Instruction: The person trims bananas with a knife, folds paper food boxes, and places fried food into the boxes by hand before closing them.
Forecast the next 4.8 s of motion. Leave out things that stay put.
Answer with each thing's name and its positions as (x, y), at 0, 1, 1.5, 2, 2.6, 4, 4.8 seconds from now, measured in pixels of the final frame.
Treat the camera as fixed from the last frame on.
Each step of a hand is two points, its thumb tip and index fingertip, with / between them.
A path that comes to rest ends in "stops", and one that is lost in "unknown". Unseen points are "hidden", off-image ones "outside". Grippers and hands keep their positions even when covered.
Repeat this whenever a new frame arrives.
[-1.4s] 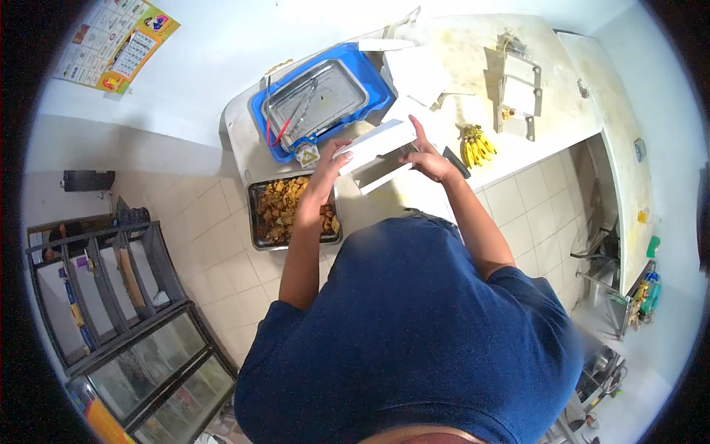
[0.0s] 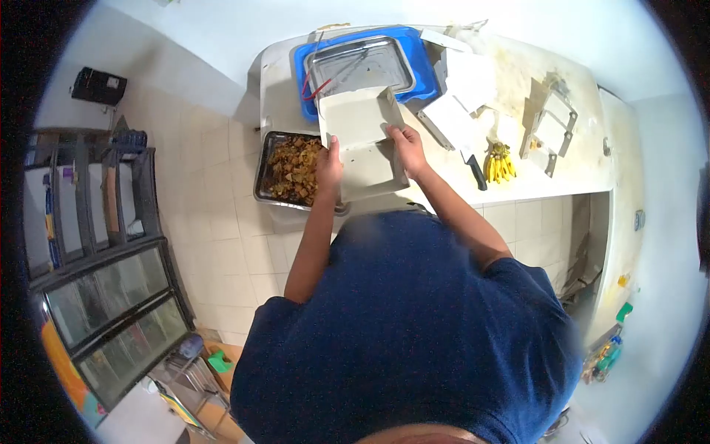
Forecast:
white paper food box: (363, 142) (269, 187) (275, 182) (298, 169) (321, 155) (366, 134) (375, 128)
chunky piece of fried food: hidden hidden (321, 177) (304, 183) (326, 168) hidden hidden
left hand: (334, 137)/(337, 142) (245, 200)/(256, 200) (252, 190)/(264, 199) (269, 177)/(280, 177) (283, 159)/(300, 152) (328, 133)/(331, 118) (358, 142)/(347, 119)
right hand: (388, 127)/(383, 131) (355, 200)/(350, 194) (333, 184)/(324, 177) (324, 167)/(325, 152) (357, 128)/(349, 129) (411, 119)/(399, 113) (400, 132)/(412, 112)

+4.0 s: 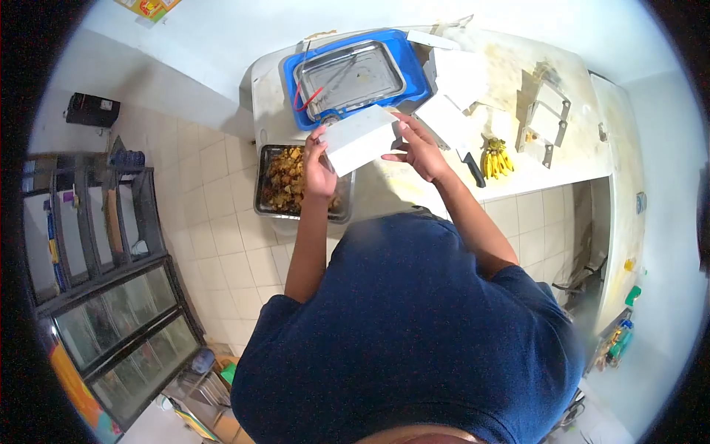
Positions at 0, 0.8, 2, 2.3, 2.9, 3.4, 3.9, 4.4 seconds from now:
white paper food box: (359, 141) (367, 135) (394, 150) (404, 147) (455, 152) (477, 156) (495, 149) (526, 155)
chunky piece of fried food: hidden hidden hidden hidden hidden hidden (487, 155) (517, 167)
left hand: (322, 143)/(324, 128) (353, 150)/(340, 127) (375, 183)/(354, 117) (386, 181)/(369, 114) (436, 178)/(434, 111) (468, 143)/(461, 127) (491, 128)/(487, 132) (502, 144)/(495, 134)
right hand: (403, 123)/(391, 117) (394, 136)/(403, 116) (429, 144)/(425, 114) (474, 145)/(443, 113) (503, 144)/(489, 128) (531, 142)/(512, 132) (525, 152)/(513, 153) (550, 158)/(540, 162)

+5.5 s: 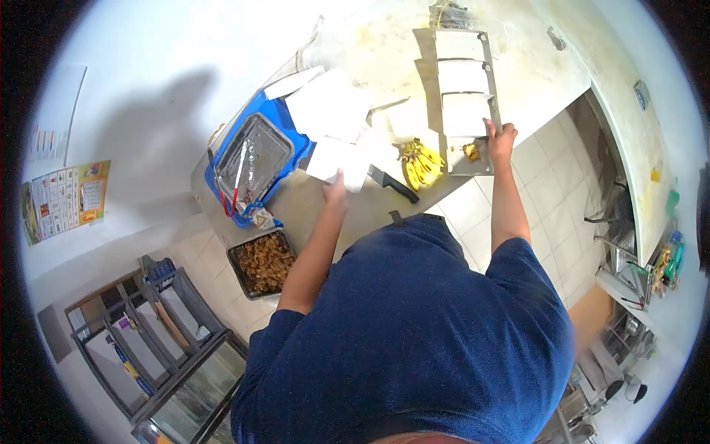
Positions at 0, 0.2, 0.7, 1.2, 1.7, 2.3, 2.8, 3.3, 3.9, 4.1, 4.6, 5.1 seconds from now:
white paper food box: (338, 162) (342, 163) (345, 167) (333, 195) (306, 219) (290, 242) (294, 231) (298, 228) (280, 232) (284, 226) (305, 209) (275, 238)
left hand: (336, 172)/(332, 176) (338, 176)/(333, 177) (341, 179)/(337, 177) (325, 205)/(325, 195) (315, 228)/(279, 216) (310, 267)/(268, 226) (305, 250)/(271, 207) (290, 245)/(276, 204) (237, 226)/(252, 221) (242, 220)/(258, 215) (288, 238)/(299, 229) (270, 253)/(284, 242)
right hand: (488, 121)/(503, 128) (486, 118)/(502, 125) (486, 134)/(510, 134) (352, 183)/(351, 172) (317, 218)/(320, 203) (312, 246)/(306, 237) (311, 243)/(308, 234) (321, 237)/(317, 224) (322, 243)/(322, 238) (323, 238)/(321, 237) (337, 230)/(335, 228) (311, 251)/(313, 244)

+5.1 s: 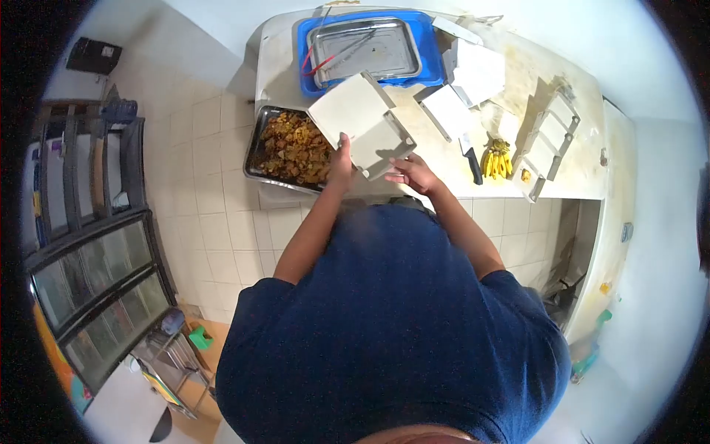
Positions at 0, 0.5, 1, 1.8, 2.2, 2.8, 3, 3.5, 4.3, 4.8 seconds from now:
white paper food box: (361, 125) (268, 153) (249, 174) (256, 170) (279, 147) (330, 121) (356, 112) (456, 128) (498, 128) (503, 129)
oblong piece of fried food: hidden hidden hidden (321, 136) (294, 154) (353, 151) (376, 146) (453, 166) (494, 157) (496, 157)
left hand: (343, 135)/(353, 137) (253, 175)/(263, 172) (236, 193)/(250, 189) (244, 187)/(260, 189) (259, 164)/(276, 165) (302, 127)/(314, 128) (325, 112)/(339, 119) (435, 119)/(422, 134) (463, 120)/(454, 128) (439, 123)/(439, 129)
right hand: (393, 161)/(389, 157) (352, 159)/(351, 150) (331, 154)/(331, 145) (327, 140)/(330, 137) (305, 145)/(307, 137) (364, 106)/(374, 100) (392, 113)/(397, 113) (484, 139)/(476, 144) (518, 141)/(510, 144) (521, 141)/(512, 144)

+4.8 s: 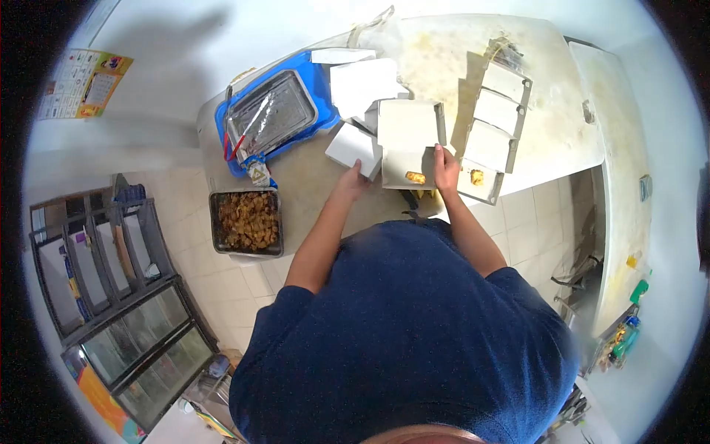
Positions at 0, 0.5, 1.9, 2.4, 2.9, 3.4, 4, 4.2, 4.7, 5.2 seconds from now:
white paper food box: (412, 143) (437, 111) (446, 75) (446, 74) (457, 65) stops
white paper food box: (354, 151) (366, 158) (364, 155) (365, 153) (361, 159) (384, 156) (393, 160) (396, 156) (418, 129) (432, 72)
clear plastic bag of pale food: (422, 128) (422, 128) (422, 128) (422, 128) (422, 128) (417, 125) (441, 106) (436, 101) (456, 45) (472, 16)
oblong piece of fried food: (415, 176) (435, 147) (435, 100) (436, 100) (448, 90) stops
left hand: (357, 157)/(364, 161) (363, 175)/(360, 175) (362, 170)/(357, 167) (362, 167)/(357, 165) (358, 174)/(355, 174) (381, 174)/(374, 170) (387, 179)/(381, 168) (389, 174)/(384, 166) (409, 148)/(405, 139) (428, 89)/(419, 83)
right hand: (439, 147)/(435, 153) (467, 121)/(461, 126) (460, 83)/(469, 85) (449, 109)/(449, 107) (424, 112)/(428, 98) (417, 146)/(424, 115) (444, 113)/(448, 100) (452, 102)/(443, 91) (463, 45)/(455, 43) (475, 12)/(475, 12)

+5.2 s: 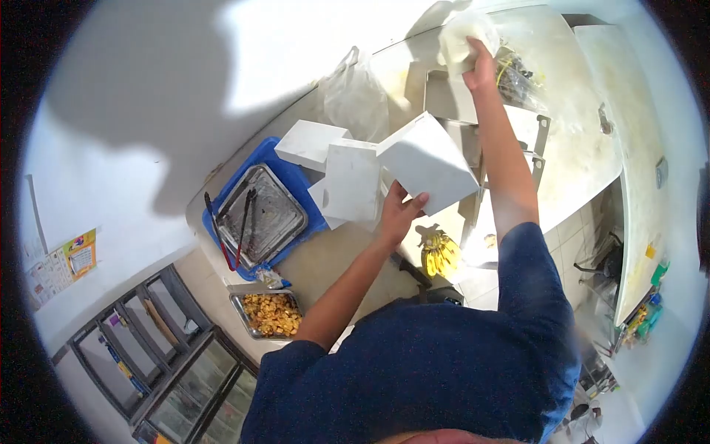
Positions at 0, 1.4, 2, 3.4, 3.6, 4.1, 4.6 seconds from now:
white paper food box: (427, 162) (391, 236) (384, 266) (436, 120) (444, 99) (446, 69) (433, 157)
bunch of small bananas: (439, 253) (435, 274) (435, 258) (486, 43) (486, 45) (478, 28) (505, 64)
clear plastic bag of pale food: (466, 40) (437, 32) stops
left hand: (425, 195)/(413, 174) (389, 266)/(382, 244) (382, 293)/(376, 271) (438, 148)/(426, 150) (448, 123)/(436, 130) (449, 89)/(434, 95) (423, 185)/(411, 170)
right hand: (470, 37)/(469, 32) (422, 248)/(433, 221) (425, 258)/(443, 234) (479, 39)/(497, 32) (479, 42)/(498, 33) (465, 38)/(485, 24) (471, 132)/(448, 124)

